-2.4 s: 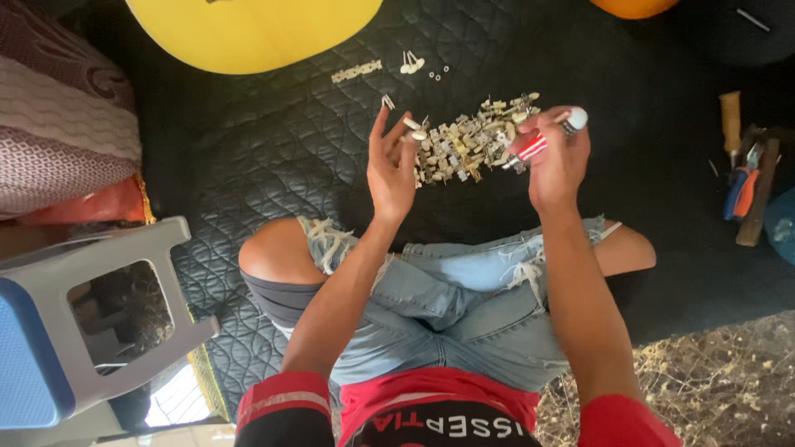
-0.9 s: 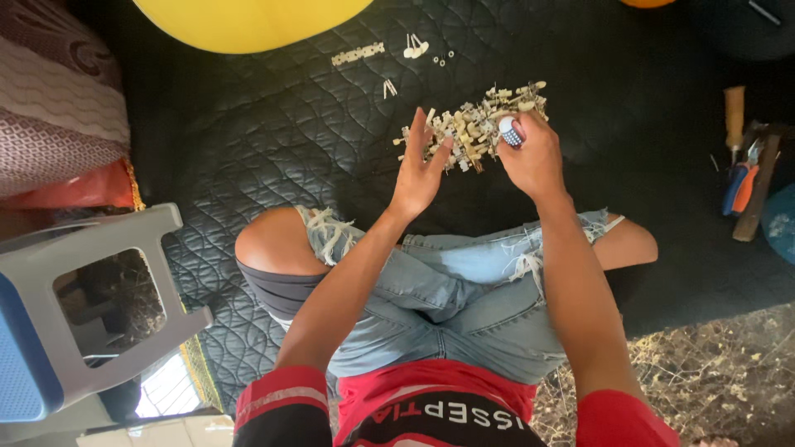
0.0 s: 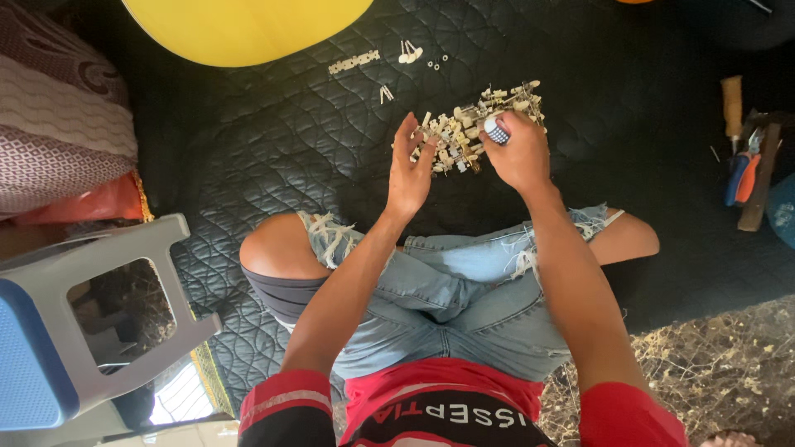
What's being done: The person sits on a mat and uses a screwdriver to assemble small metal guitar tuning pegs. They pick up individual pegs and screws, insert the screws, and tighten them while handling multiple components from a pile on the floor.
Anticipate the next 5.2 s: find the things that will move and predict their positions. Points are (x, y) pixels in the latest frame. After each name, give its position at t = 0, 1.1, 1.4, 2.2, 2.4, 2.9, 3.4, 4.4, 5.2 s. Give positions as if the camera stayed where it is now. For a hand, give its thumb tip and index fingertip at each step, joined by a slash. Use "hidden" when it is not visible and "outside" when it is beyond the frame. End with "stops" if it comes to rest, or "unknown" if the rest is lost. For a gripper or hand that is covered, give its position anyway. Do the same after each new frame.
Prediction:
stars-and-stripes screwdriver: (497, 130) (507, 142) (508, 145) (512, 142) (512, 145) (499, 147) (501, 143) (496, 147) (515, 139)
metal tuning peg strip with cream knobs: hidden (446, 129) (445, 132) (452, 123) (449, 126) (433, 136) (433, 127) (429, 133) (454, 140)
left hand: (430, 143)/(409, 116) (422, 134)/(428, 120) (424, 133)/(426, 114) (437, 141)/(446, 129) (438, 143)/(447, 132) (446, 146)/(452, 146) (439, 141)/(450, 140) (441, 141)/(442, 145) (455, 153)/(416, 96)
right hand: (481, 138)/(493, 126) (473, 147)/(479, 132) (469, 153)/(476, 143) (473, 145)/(484, 138) (474, 145)/(484, 139) (462, 152)/(471, 143) (467, 145)/(474, 135) (463, 146)/(470, 135) (479, 145)/(481, 130)

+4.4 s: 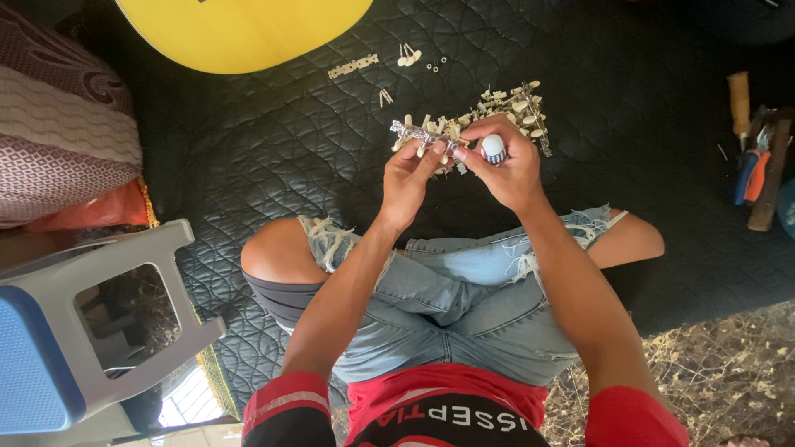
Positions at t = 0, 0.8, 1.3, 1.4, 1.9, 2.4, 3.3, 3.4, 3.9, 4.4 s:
stars-and-stripes screwdriver: (493, 149) (512, 141) (498, 150) (498, 148) (526, 141) (522, 131) (503, 139) (503, 141) (492, 145) (516, 120)
metal tuning peg strip with cream knobs: (426, 137) (451, 143) (457, 157) (456, 155) (441, 149) (452, 157) (443, 155) (444, 158) (438, 161) (428, 150)
left hand: (439, 144)/(440, 148) (452, 156)/(412, 100) (465, 170)/(457, 124) (461, 161)/(454, 122) (444, 145)/(427, 122) (437, 147)/(437, 131) (430, 145)/(434, 133) (431, 147)/(435, 135) (422, 145)/(429, 135) (410, 132)/(419, 119)
right hand: (460, 148)/(467, 138) (476, 148)/(478, 133) (461, 159)/(464, 140) (462, 153)/(468, 131) (534, 118)/(521, 104) (535, 122)/(547, 109) (508, 137)/(517, 125) (509, 137)/(517, 125) (495, 148)/(509, 132) (510, 131)/(528, 105)

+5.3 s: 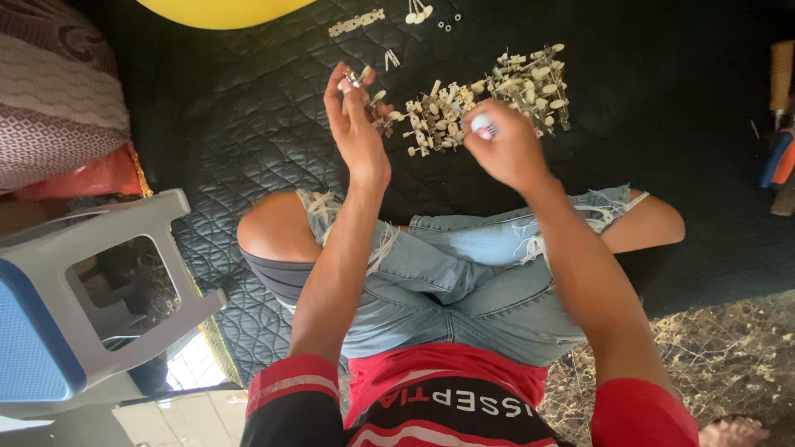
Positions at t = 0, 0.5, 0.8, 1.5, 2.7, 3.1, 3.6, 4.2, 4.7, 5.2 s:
stars-and-stripes screwdriver: (483, 127) (441, 146) (430, 151) (437, 144) (507, 114) (504, 116) (499, 114) (492, 136) (497, 132) (501, 117)
metal tuning peg strip with cream knobs: (368, 103) (364, 106) (365, 107) (370, 107) (433, 125) (432, 126) (426, 127) (419, 146) (422, 140) (433, 131)
left hand: (347, 92)/(342, 67) (337, 88)/(347, 63) (338, 88)/(346, 62) (343, 89)/(347, 66) (418, 103)/(429, 89) (416, 103)/(428, 92) (410, 103)/(417, 94) (409, 120)/(414, 115) (413, 116)/(419, 111) (422, 109)/(432, 95)
right hand: (471, 128)/(468, 123) (430, 151)/(430, 131) (431, 158)/(428, 137) (425, 153)/(424, 126) (512, 111)/(519, 100) (507, 114)/(513, 102) (510, 114)/(517, 99) (494, 135)/(501, 127) (495, 130)/(509, 109) (511, 120)/(520, 96)

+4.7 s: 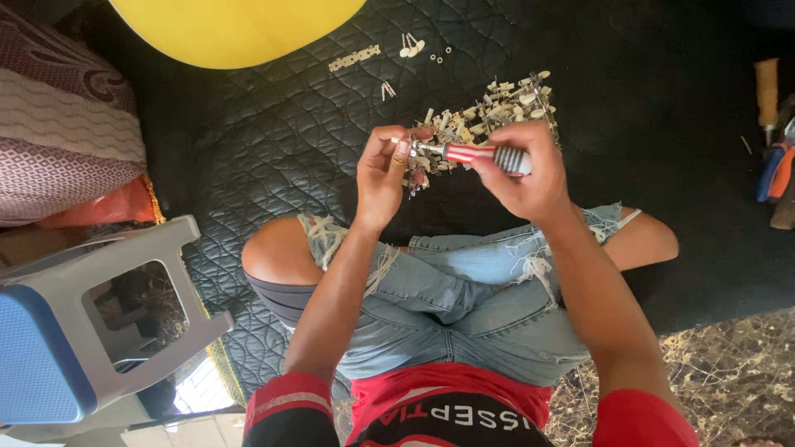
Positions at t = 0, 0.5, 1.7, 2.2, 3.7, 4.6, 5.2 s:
stars-and-stripes screwdriver: (482, 155) (485, 142) (471, 147) (473, 151) (470, 145) (515, 139) (484, 150)
metal tuning peg strip with cream knobs: (414, 164) (425, 155) (420, 149) (418, 148) (415, 149) (435, 155) (446, 155)
left hand: (404, 142)/(409, 137) (413, 135)/(423, 122) (418, 142)/(415, 114) (418, 144)/(413, 111) (414, 144)/(407, 109) (435, 150)/(430, 112) (451, 158)/(447, 117)
right hand: (480, 154)/(492, 134) (495, 144)/(502, 122) (468, 155)/(485, 124) (471, 153)/(485, 131) (474, 152)/(483, 124) (494, 139)/(504, 127) (454, 149)/(471, 140)

